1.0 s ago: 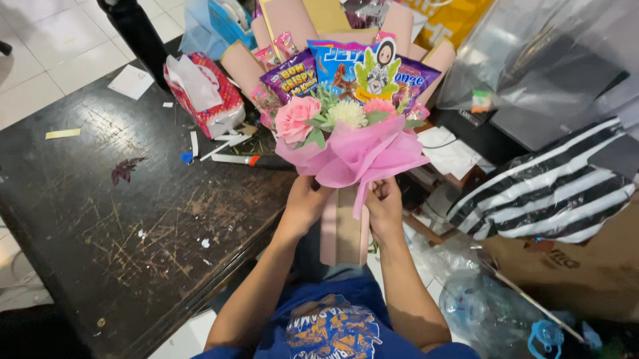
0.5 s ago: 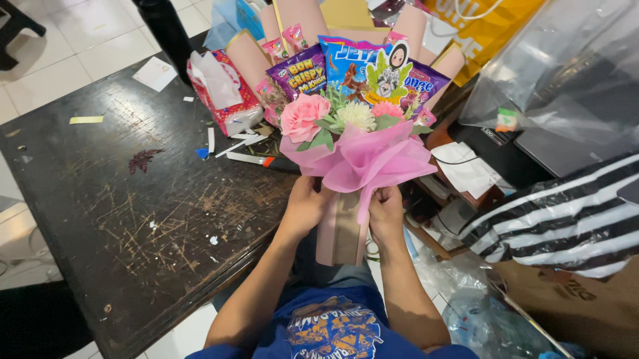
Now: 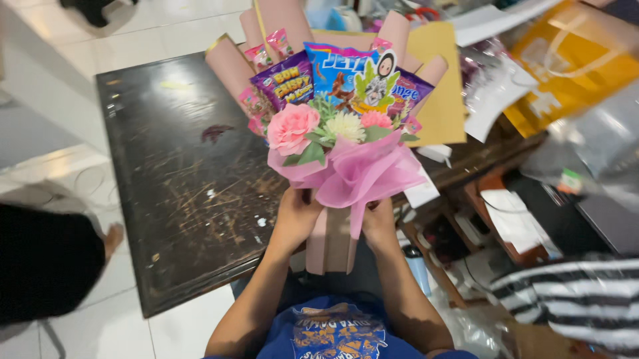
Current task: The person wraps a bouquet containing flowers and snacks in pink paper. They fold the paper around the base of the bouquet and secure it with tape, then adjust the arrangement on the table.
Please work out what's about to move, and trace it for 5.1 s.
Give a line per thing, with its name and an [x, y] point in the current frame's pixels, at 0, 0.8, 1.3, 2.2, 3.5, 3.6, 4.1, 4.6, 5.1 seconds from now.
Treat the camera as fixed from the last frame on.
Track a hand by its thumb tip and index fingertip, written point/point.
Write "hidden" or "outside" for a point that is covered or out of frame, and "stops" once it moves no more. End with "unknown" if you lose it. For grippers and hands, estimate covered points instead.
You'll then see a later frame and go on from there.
pink-wrapped flower and snack bouquet: [337, 143] [207, 180] [219, 179] [219, 179] [221, 182] [220, 179] [222, 173] [219, 163] [220, 164]
left hand: [331, 198]/[325, 176] [151, 214]/[144, 202] [119, 228]/[84, 230] [107, 215]/[83, 214] [247, 220]/[237, 217] [248, 220]/[238, 216] [247, 217]/[235, 214] [240, 207]/[229, 203] [242, 210]/[228, 203]
right hand: [354, 199]/[358, 191] [254, 201]/[262, 195] [289, 187]/[290, 187] [289, 187]/[289, 187] [274, 191]/[267, 185] [272, 191]/[266, 185] [276, 191]/[267, 182] [271, 182]/[264, 174] [268, 183]/[262, 174]

